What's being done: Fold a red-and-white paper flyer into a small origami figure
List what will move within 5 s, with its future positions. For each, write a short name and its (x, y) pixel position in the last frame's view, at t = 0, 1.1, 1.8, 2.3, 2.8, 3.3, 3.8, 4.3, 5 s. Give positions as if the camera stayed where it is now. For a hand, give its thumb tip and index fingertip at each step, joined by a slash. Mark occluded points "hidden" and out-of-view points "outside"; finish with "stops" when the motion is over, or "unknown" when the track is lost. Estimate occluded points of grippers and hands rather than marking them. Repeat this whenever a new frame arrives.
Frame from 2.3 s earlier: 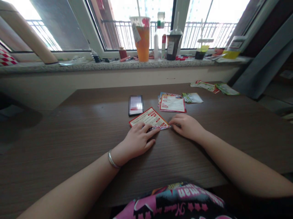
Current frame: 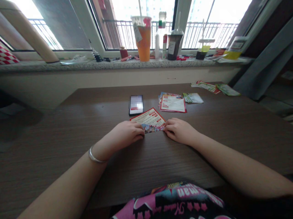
red-and-white paper flyer: (150, 121) (150, 122) (152, 121) (153, 121) (153, 122) (156, 126) (155, 126) (157, 124) (165, 123)
left hand: (142, 135)/(144, 138) (141, 136)/(140, 139) (148, 136)/(151, 136) (147, 136)/(151, 136) (148, 137)/(155, 132) (149, 138)/(149, 133) (150, 141)/(152, 128) (149, 133)/(150, 134) (151, 144)/(156, 130)
right hand: (165, 131)/(165, 133) (168, 130)/(167, 132) (169, 125)/(170, 126) (174, 124)/(173, 121) (177, 122)/(173, 118) (171, 123)/(164, 118) (168, 134)/(162, 129) (166, 136)/(164, 136) (167, 128)/(167, 130)

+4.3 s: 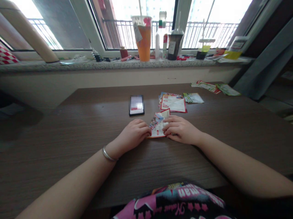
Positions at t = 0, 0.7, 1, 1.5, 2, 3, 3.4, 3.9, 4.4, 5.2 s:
red-and-white paper flyer: (158, 125) (166, 123) (167, 124) (167, 124) (170, 126) (171, 125) (169, 126) (168, 126) stops
left hand: (150, 133)/(151, 135) (152, 144)/(157, 130) (152, 147)/(158, 128) (153, 147)/(158, 130) (152, 147)/(160, 132) (154, 148)/(162, 133) (154, 144)/(160, 136) (154, 142)/(160, 138) (153, 140)/(158, 138) (154, 136)/(155, 137)
right hand: (168, 136)/(165, 137) (168, 128)/(168, 130) (169, 125)/(170, 127) (168, 124)/(171, 125) (171, 127)/(177, 129) (163, 131)/(166, 130) (163, 130)/(167, 131) (163, 130)/(167, 130) (163, 130)/(166, 130) (160, 132)/(163, 132)

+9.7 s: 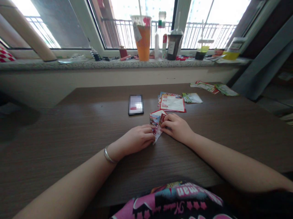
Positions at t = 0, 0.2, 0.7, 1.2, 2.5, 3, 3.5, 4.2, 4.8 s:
left hand: (154, 139)/(154, 141) (156, 140)/(155, 140) (156, 139)/(158, 133) (156, 141)/(156, 127) (157, 143)/(157, 125) (157, 144)/(158, 126) (156, 145)/(157, 127) stops
right hand: (161, 130)/(161, 128) (159, 131)/(158, 128) (158, 131)/(158, 127) (159, 130)/(159, 128) (160, 128)/(164, 121) (163, 123)/(167, 119) (163, 118)/(166, 117) (160, 125)/(164, 121) (156, 141)/(159, 129)

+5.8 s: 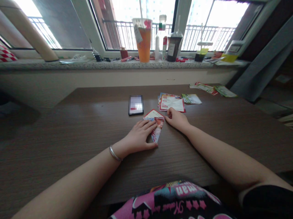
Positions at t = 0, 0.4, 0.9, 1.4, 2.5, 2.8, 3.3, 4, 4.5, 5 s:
left hand: (158, 146)/(159, 124) (157, 147)/(157, 124) (151, 135)/(149, 120) (150, 134)/(148, 121) (147, 129)/(146, 114) (141, 119)/(143, 115) (144, 132)/(146, 125) (147, 136)/(150, 125) (149, 134)/(154, 135) (150, 142)/(161, 143)
right hand: (166, 117)/(168, 115) (159, 125)/(159, 114) (160, 127)/(158, 115) (164, 115)/(161, 113) (162, 132)/(158, 115) (162, 132)/(158, 117) (164, 127)/(158, 122) (158, 142)/(156, 136) (170, 138)/(164, 138) (172, 128)/(166, 133)

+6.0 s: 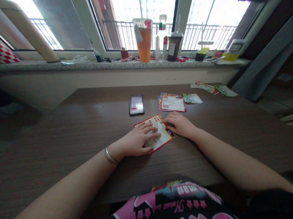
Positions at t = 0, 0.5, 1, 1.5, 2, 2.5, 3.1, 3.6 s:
red-and-white paper flyer: (155, 133) (154, 131) (153, 131) (154, 130) (154, 130) (154, 127) (155, 124) (156, 120)
left hand: (153, 149)/(162, 136) (146, 136)/(149, 126) (139, 136)/(145, 129) (139, 134)/(145, 129) (139, 134)/(145, 129) (140, 133)/(145, 130) (141, 131)/(145, 130) (144, 128)/(144, 129)
right hand: (166, 127)/(161, 124) (168, 133)/(162, 129) (171, 131)/(164, 129) (169, 129)/(167, 129) (169, 131)/(163, 129) (170, 127)/(167, 129) (171, 126)/(170, 127) (172, 123)/(172, 125)

